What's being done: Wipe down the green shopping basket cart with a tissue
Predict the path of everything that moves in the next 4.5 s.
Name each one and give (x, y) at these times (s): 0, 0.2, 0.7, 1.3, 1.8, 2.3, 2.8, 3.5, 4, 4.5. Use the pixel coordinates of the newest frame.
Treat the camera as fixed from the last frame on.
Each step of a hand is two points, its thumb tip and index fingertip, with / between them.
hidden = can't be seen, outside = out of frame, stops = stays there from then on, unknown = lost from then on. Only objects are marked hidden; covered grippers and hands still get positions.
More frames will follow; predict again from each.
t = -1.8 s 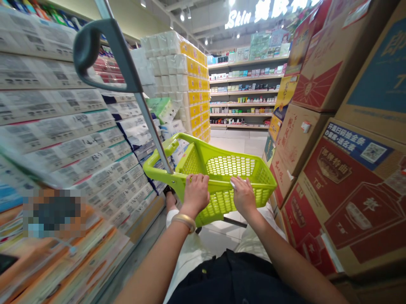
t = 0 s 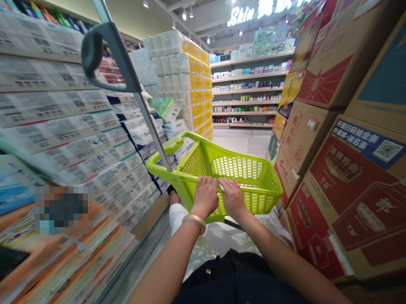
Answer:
green shopping basket cart: (216, 177) (213, 179) (208, 184) (208, 185) (209, 185) (209, 185) (208, 185) (207, 186) stops
white tissue: (221, 186) (231, 190) (237, 190) (238, 193) (228, 194) (224, 196) (242, 194) (234, 196) (242, 194) (250, 192)
left hand: (214, 194)/(217, 185) (213, 197)/(216, 187) (214, 205)/(216, 192) (215, 205)/(215, 193) (214, 204)/(215, 192) (214, 204)/(215, 194) (213, 203)/(214, 191) (214, 206)/(215, 192) (215, 208)/(216, 192) (212, 206)/(213, 189)
right hand: (226, 190)/(217, 181) (235, 193)/(225, 183) (239, 195)/(230, 185) (239, 197)/(230, 187) (233, 198)/(224, 188) (230, 200)/(220, 189) (245, 199)/(236, 187) (238, 201)/(228, 189) (242, 199)/(234, 188) (251, 197)/(243, 187)

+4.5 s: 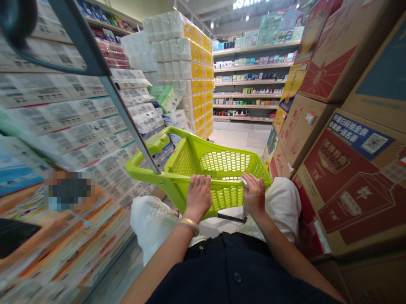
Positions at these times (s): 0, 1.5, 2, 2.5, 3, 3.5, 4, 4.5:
green shopping basket cart: (202, 173) (192, 174) stops
white tissue: (244, 181) (237, 181) (241, 180) (240, 180) (241, 180) (236, 180) (230, 181) (226, 183)
left hand: (208, 192)/(210, 177) (212, 199)/(214, 180) stops
right hand: (245, 185)/(239, 175) (239, 185)/(232, 177) (240, 184)/(234, 176) (240, 185)/(234, 176) (240, 184)/(234, 176) (237, 185)/(230, 176) (232, 186)/(225, 177) (231, 186)/(223, 178)

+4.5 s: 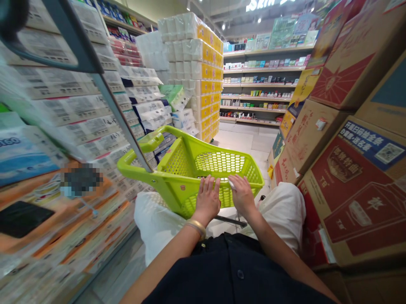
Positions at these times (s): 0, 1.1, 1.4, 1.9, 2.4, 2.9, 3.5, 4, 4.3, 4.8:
white tissue: (231, 183) (235, 182) (227, 185) (226, 186) (224, 185) (226, 185) (243, 182) (244, 181) (230, 184) (232, 185)
right hand: (236, 186)/(228, 178) (237, 185)/(230, 178) (231, 187)/(224, 179) (233, 188)/(225, 180) (230, 188)/(222, 180) (232, 188)/(223, 180) (243, 184)/(237, 178) (242, 184)/(237, 178) (235, 187)/(227, 179) (236, 187)/(227, 180)

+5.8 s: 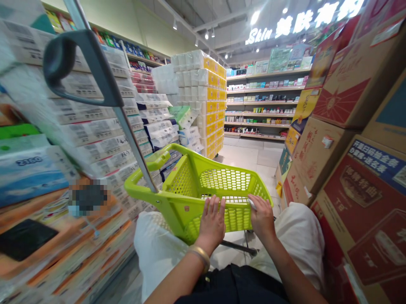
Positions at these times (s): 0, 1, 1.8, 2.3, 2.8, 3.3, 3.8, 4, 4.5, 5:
white tissue: (251, 203) (233, 204) (256, 202) (251, 203) (240, 203) (233, 205) (231, 205) (255, 201) stops
right hand: (250, 207)/(242, 197) (239, 208)/(230, 198) (255, 205)/(248, 197) (249, 205)/(243, 196) (243, 207)/(235, 197) (241, 208)/(231, 198) (238, 208)/(230, 198) (253, 204)/(246, 196) stops

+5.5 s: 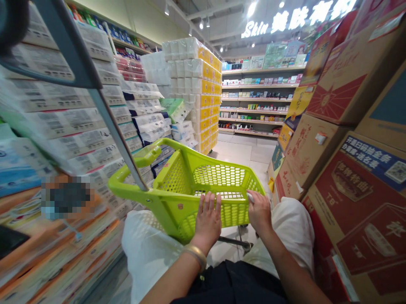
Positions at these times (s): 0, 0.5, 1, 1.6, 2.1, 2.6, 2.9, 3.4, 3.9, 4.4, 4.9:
white tissue: (250, 198) (247, 198) (235, 198) (231, 200) (231, 199) (232, 200) (236, 198) (241, 195) (237, 194) (238, 195) (231, 196)
left hand: (217, 214)/(220, 195) (217, 215)/(220, 195) (217, 214)/(220, 195) (217, 214)/(220, 195) (217, 214)/(220, 196) (216, 215)/(219, 195) (216, 215)/(219, 195) (217, 216)/(220, 196) (216, 213)/(220, 193) (214, 207)/(217, 190) (211, 206)/(215, 188)
right hand: (248, 200)/(242, 193) (247, 201)/(240, 193) (240, 201)/(232, 193) (238, 203)/(229, 194) (236, 202)/(227, 194) (238, 202)/(229, 194) (239, 200)/(231, 193) (241, 198)/(234, 193) (239, 196)/(232, 192) (239, 197)/(232, 191) (237, 199)/(229, 191)

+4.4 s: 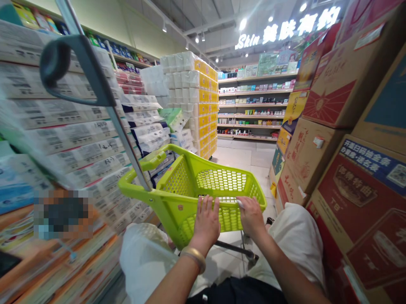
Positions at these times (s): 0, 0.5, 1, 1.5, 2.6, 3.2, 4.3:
green shopping basket cart: (197, 191) (198, 189) (199, 192) (199, 189) (201, 188) (205, 186) (208, 182)
white tissue: (240, 203) (232, 205) (231, 206) (233, 205) (247, 207) (248, 209) (229, 217)
left hand: (215, 218)/(218, 199) (213, 217)/(216, 198) (215, 217)/(219, 199) (217, 216)/(219, 199) (214, 216)/(218, 200) (210, 211)/(213, 193) (229, 229)/(226, 204)
right hand: (242, 206)/(234, 200) (239, 208)/(231, 200) (238, 209)/(229, 201) (238, 209)/(230, 201) (248, 208)/(241, 204) (250, 212)/(243, 205) (234, 224)/(223, 210)

